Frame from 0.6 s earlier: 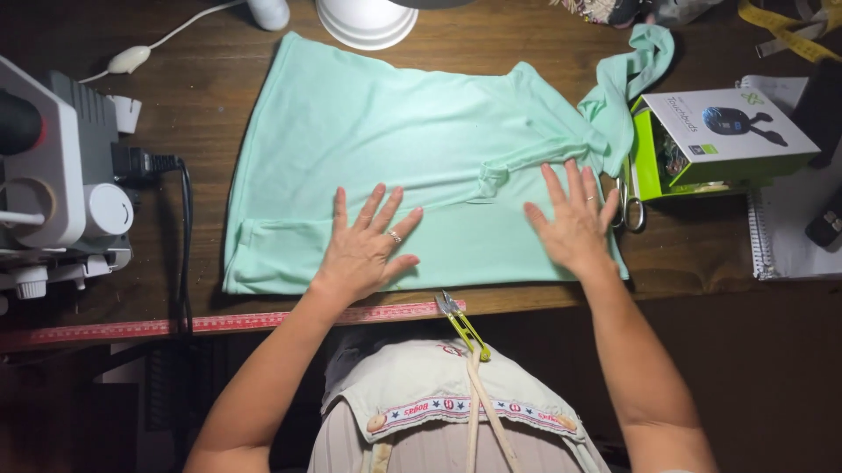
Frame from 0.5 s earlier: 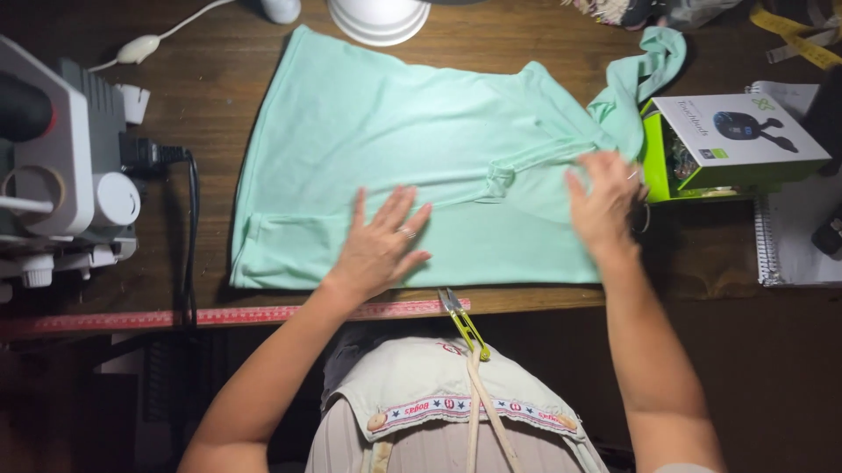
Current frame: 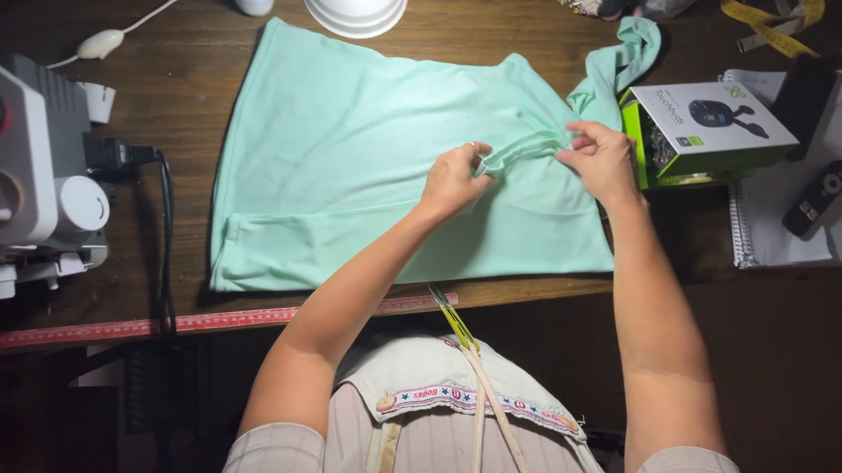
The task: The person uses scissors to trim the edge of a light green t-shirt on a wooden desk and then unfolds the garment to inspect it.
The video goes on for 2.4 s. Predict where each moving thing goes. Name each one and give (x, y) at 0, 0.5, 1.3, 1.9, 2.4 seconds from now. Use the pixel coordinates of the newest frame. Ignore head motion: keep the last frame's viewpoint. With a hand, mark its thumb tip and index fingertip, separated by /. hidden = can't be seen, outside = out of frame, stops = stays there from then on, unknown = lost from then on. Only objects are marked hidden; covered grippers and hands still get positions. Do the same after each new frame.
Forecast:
light green t-shirt: (410, 164) (407, 170) (397, 176) (425, 182) (419, 174)
left hand: (491, 182)/(486, 153) (477, 230)/(485, 224) (301, 250)/(267, 219) (323, 72)/(313, 36) (305, 56)/(295, 48)
right hand: (568, 151)/(568, 136) (601, 236)/(597, 231) (547, 245)/(563, 212) (579, 100)/(576, 98) (568, 82)/(572, 69)

